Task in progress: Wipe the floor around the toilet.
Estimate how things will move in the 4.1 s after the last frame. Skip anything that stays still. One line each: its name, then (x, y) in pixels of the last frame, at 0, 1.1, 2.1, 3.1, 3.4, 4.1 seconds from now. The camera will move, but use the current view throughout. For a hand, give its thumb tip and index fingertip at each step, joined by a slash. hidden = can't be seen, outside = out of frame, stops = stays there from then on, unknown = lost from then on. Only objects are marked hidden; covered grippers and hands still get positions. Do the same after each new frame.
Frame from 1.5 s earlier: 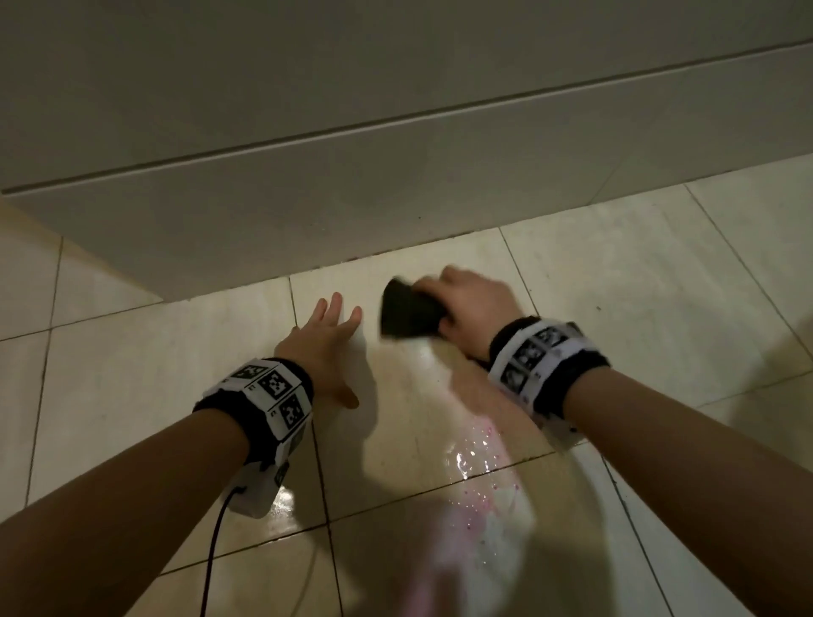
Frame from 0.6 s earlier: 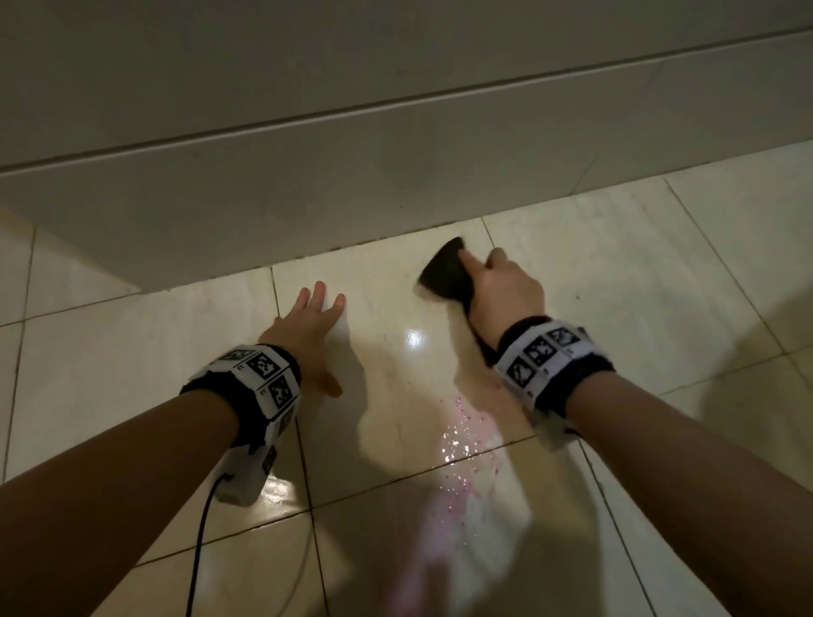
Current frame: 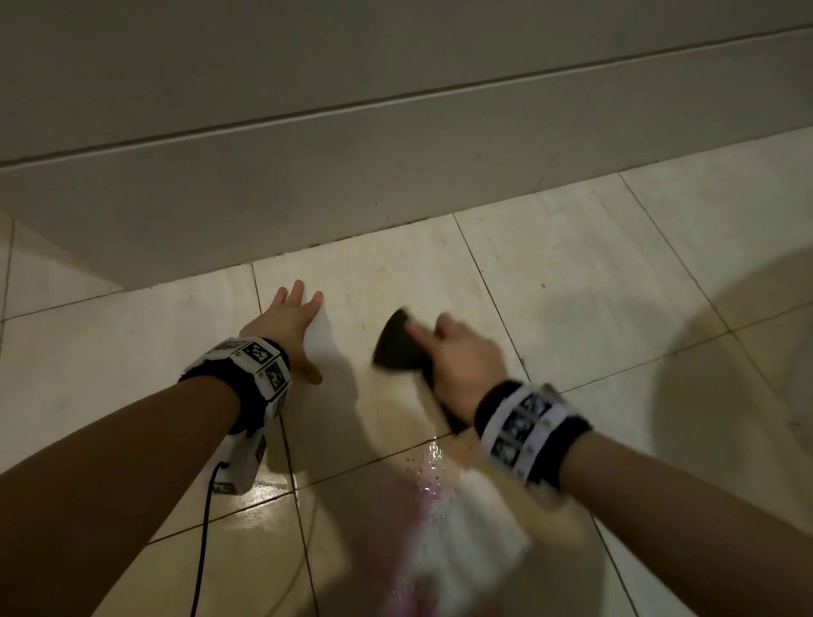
dark cleaning cloth: (403, 346) (462, 417) (342, 502) (494, 213) (458, 300) (503, 392)
left hand: (316, 381)/(315, 287) (311, 377)/(310, 297) (314, 374)/(308, 303) (427, 368)/(411, 279) (429, 364)/(413, 274) (435, 341)/(419, 314)
right hand: (431, 356)/(406, 315) (490, 440)/(469, 381) (369, 493)/(333, 462) (502, 231)/(499, 200) (479, 309)/(445, 272) (530, 409)/(496, 360)

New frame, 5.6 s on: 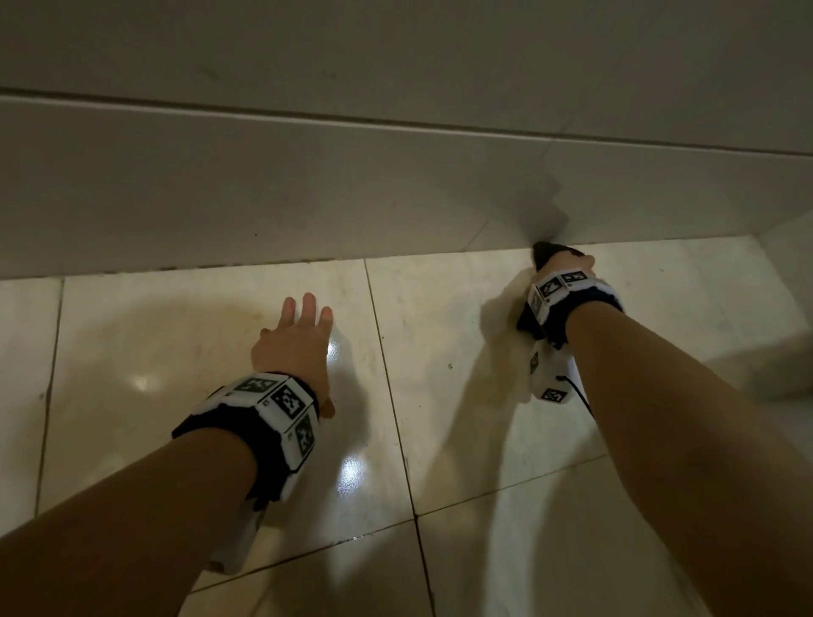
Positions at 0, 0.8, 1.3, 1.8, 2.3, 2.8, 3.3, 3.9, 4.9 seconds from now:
dark cleaning cloth: (550, 254) (500, 267) (425, 335) (346, 403) (374, 317) (342, 455) (322, 537) (591, 323) (513, 390)
left hand: (326, 411)/(325, 304) (324, 412)/(324, 299) (330, 410)/(324, 305) (282, 430)/(311, 305) (269, 437)/(279, 313) (269, 437)/(280, 312) (279, 414)/(279, 311) (319, 453)/(324, 322) (317, 409)/(325, 315)
right hand: (539, 303)/(558, 270) (505, 292)/(505, 257) (433, 351)/(436, 316) (381, 435)/(338, 378) (400, 354)/(372, 295) (383, 456)/(332, 418) (387, 579)/(322, 547) (591, 359)/(603, 315) (523, 431)/(520, 369)

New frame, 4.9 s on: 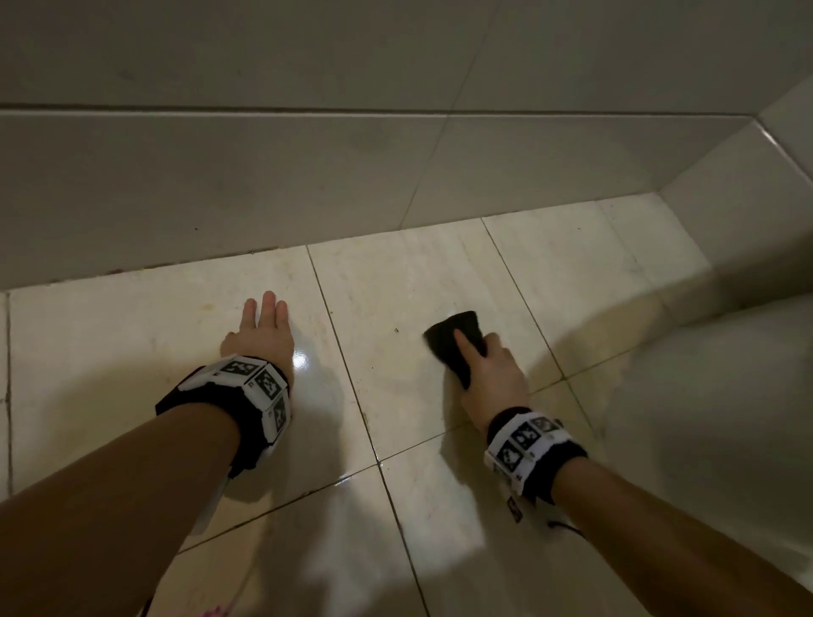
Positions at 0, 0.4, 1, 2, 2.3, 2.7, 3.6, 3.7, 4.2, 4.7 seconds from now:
dark cleaning cloth: (455, 342) (298, 522) (443, 416) outside (569, 407) (560, 402) (485, 491) (436, 538) (609, 490) (542, 546)
left hand: (278, 383)/(274, 297) (285, 410)/(276, 323) (328, 507)/(365, 401) (329, 516)/(358, 414) stops
right hand: (467, 376)/(459, 323) outside/(303, 547) (460, 454)/(451, 383) outside/(370, 596) (581, 441)/(577, 388) (553, 435)/(564, 387) (494, 530)/(497, 474) (442, 610)/(437, 535) (630, 538)/(624, 474) (501, 578)/(501, 505)

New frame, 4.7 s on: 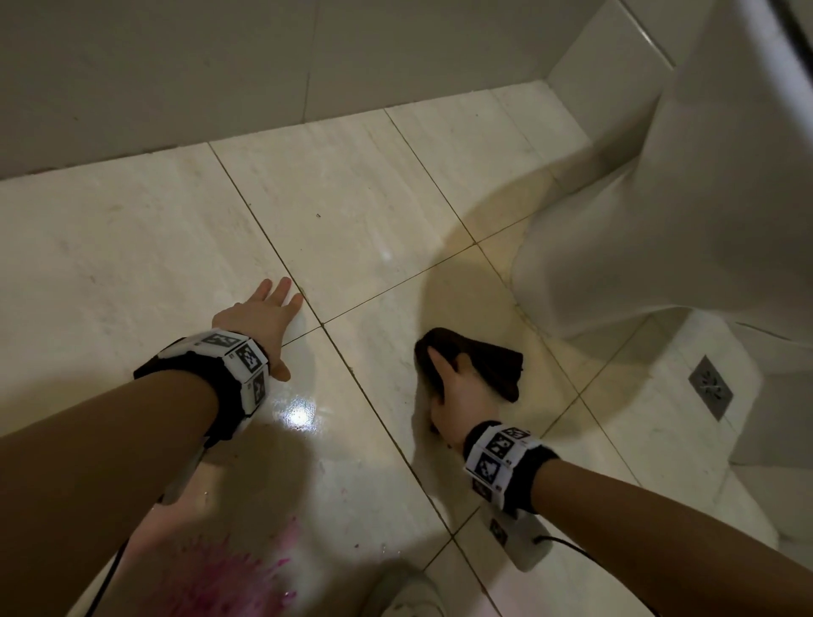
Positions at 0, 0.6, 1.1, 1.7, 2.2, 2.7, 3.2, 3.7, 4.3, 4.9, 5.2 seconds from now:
dark cleaning cloth: (465, 359) (462, 335) (548, 340) (486, 399) (501, 352) (472, 434) (402, 469) (400, 473) (349, 494) (55, 450) outside
left hand: (282, 376)/(296, 289) (281, 375)/(296, 290) (281, 375)/(297, 288) (281, 375)/(296, 289) (261, 382)/(290, 309) (177, 426)/(225, 324) (169, 425)/(222, 324) outside/(41, 415) outside/(42, 422) outside outside
right hand: (437, 389)/(431, 339) (477, 346)/(466, 312) (556, 373)/(559, 337) (487, 421)/(483, 385) (514, 376)/(513, 317) (473, 449)/(487, 392) (416, 493)/(419, 424) (412, 495)/(412, 430) (364, 521)/(363, 443) (89, 491)/(47, 416) (22, 611)/outside

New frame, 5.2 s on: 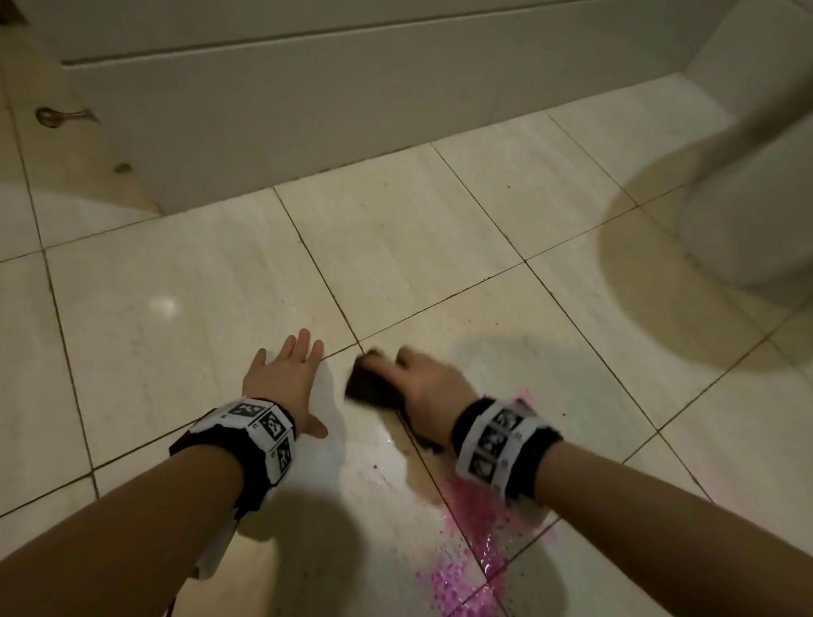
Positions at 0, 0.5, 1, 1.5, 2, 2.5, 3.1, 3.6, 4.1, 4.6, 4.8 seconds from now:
dark cleaning cloth: (376, 384) (385, 415) (540, 279) (400, 413) (492, 362) (532, 332) (430, 433) (619, 386) (450, 457) (487, 520) (430, 549)
left hand: (326, 426)/(319, 332) (322, 431)/(317, 333) (323, 431)/(318, 333) (321, 432)/(316, 331) (322, 429)/(318, 329) (321, 432)/(319, 329) (322, 431)/(319, 325) (322, 430)/(319, 322) (327, 428)/(323, 334) (320, 421)/(319, 361) (311, 418)/(319, 367)
right hand: (396, 394)/(362, 352) (409, 434)/(370, 394) (551, 308)/(549, 256) (420, 446)/(383, 391) (506, 391)/(486, 329) (555, 358)/(537, 297) (443, 471)/(415, 403) (625, 415)/(621, 361) (472, 481)/(448, 414) (496, 547)/(479, 470) (444, 554)/(423, 489)

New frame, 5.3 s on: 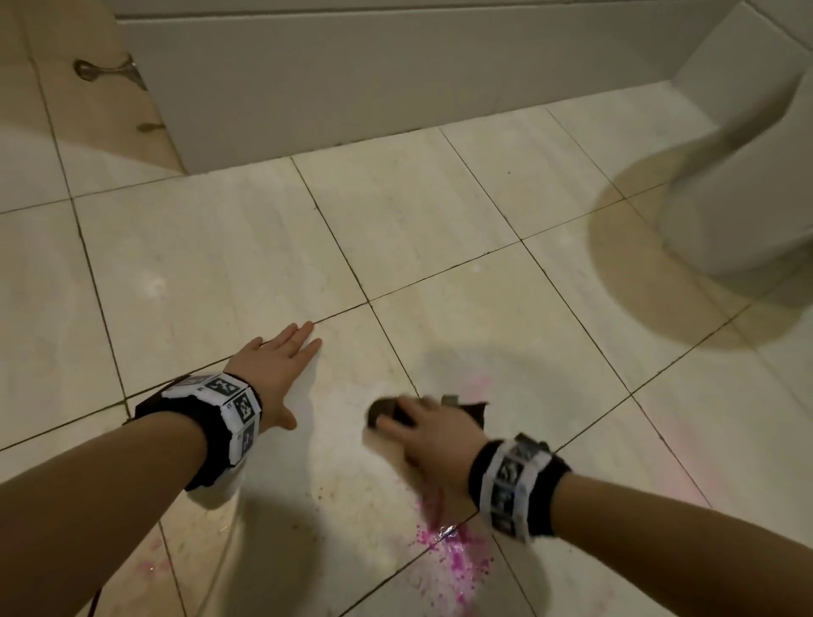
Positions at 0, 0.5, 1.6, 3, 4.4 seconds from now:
dark cleaning cloth: (396, 415) (458, 298) (493, 300) (439, 366) (329, 353)
left hand: (297, 422)/(319, 334) (298, 422)/(320, 332) (296, 422)/(319, 330) (295, 421)/(318, 334) (230, 438)/(212, 337)
right hand: (410, 481)/(379, 426) (479, 324)/(454, 277) (511, 320)/(500, 274) (449, 383)/(430, 342) (352, 372)/(320, 336)

